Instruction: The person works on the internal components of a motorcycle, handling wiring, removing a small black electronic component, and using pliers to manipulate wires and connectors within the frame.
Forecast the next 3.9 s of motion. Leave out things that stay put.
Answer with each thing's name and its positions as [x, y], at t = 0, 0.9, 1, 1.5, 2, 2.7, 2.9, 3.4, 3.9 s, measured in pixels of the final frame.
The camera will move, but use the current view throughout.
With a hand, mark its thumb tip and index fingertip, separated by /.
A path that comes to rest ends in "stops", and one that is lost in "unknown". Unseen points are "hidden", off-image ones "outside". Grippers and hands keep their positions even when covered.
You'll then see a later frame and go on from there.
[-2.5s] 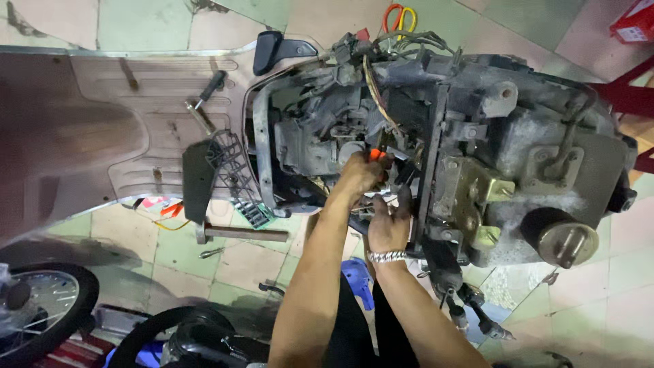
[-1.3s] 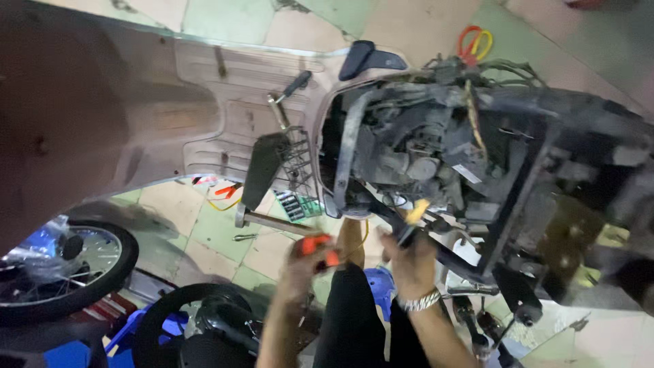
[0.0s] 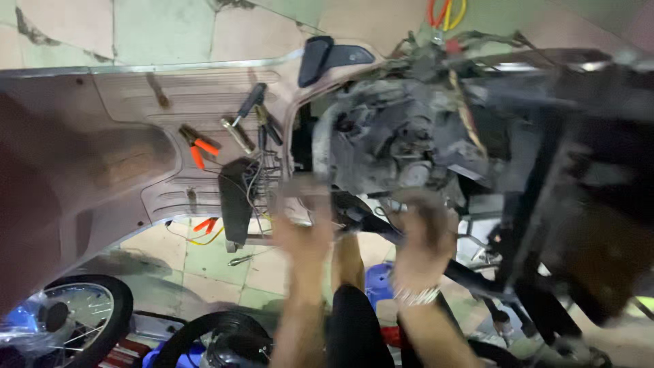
black motorcycle battery: [482, 151] [476, 144] [470, 144] [462, 142] [438, 179] [432, 186] [426, 190] [421, 200] [379, 200]
wired black relay with red cap: [440, 57] [440, 57] [440, 57] [440, 57] [440, 57] [446, 38] [420, 43] [413, 122] [406, 135]
left hand: [320, 196]/[307, 184] [468, 127]/[422, 133] [461, 127]/[418, 135] [454, 153]/[439, 155] [429, 137]/[403, 122] [480, 60]/[458, 41] [459, 75]/[444, 48] [460, 146]/[439, 111] [434, 154]/[434, 104]
right hand: [413, 218]/[410, 201] [532, 140]/[507, 136] [527, 142]/[508, 144] [531, 155]/[511, 150] [500, 192]/[473, 185] [487, 196]/[467, 193] [476, 204]/[463, 198] [456, 225]/[440, 214] [405, 206]/[397, 203]

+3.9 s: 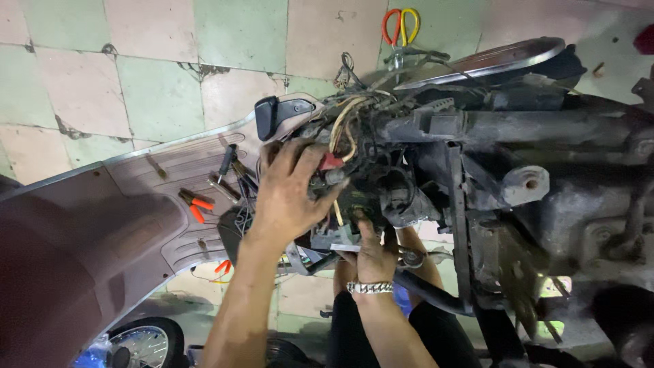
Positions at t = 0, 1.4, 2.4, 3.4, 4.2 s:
black motorcycle battery: [353, 217] [341, 207] [333, 172] [285, 100] [309, 85]
wired black relay with red cap: [326, 170] [329, 169] [340, 115] [300, 12] [273, 52]
left hand: [338, 187]/[321, 149] [295, 198]/[290, 164] [292, 178]/[281, 151] [267, 34]/[251, 30] [251, 45]/[240, 77]
right hand: [362, 224]/[359, 220] [380, 202]/[355, 193] [378, 192]/[342, 174] [328, 108]/[297, 104] [321, 87]/[322, 90]

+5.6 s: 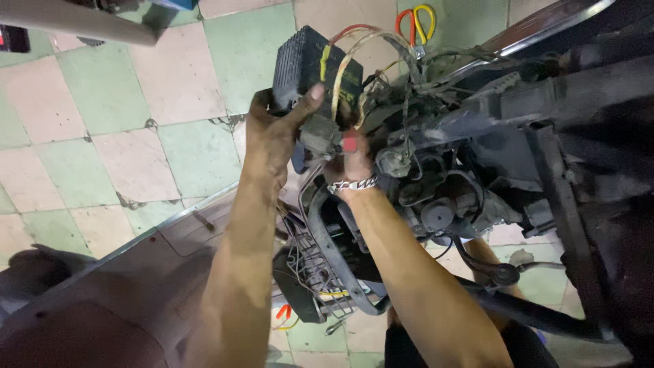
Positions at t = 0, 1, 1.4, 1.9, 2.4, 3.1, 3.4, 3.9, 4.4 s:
black motorcycle battery: [318, 80] [370, 268] [452, 364] [491, 287] [490, 312] [499, 324] [496, 304] [487, 296] [498, 312]
wired black relay with red cap: [333, 141] [355, 217] [365, 252] stops
left hand: [318, 98]/[297, 96] [386, 245]/[317, 210] [429, 322]/[408, 304] [514, 306]/[455, 261] [447, 264]/[450, 250] [447, 282]/[441, 274] [435, 275]/[440, 278] [431, 272]/[419, 252] [434, 270]/[423, 251]
right hand: [339, 121]/[322, 111] [429, 284]/[404, 252] [462, 299]/[437, 279] [491, 251]/[475, 241] [492, 265]/[476, 260] [526, 278]/[485, 265] [464, 293]/[448, 287] [469, 290]/[460, 284] [483, 294]/[473, 290]

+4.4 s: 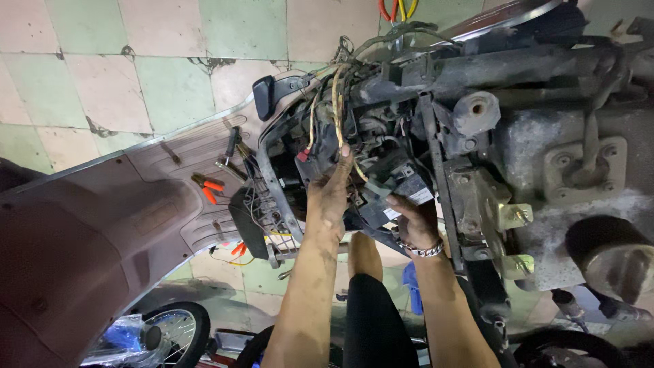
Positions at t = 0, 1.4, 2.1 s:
black motorcycle battery: [389, 189] [371, 190] [363, 199]
left hand: [346, 153]/[346, 149] [332, 180]/[337, 173] [326, 233]/[325, 224]
right hand: [399, 208]/[391, 204] [368, 206]/[386, 188] [349, 245]/[386, 206]

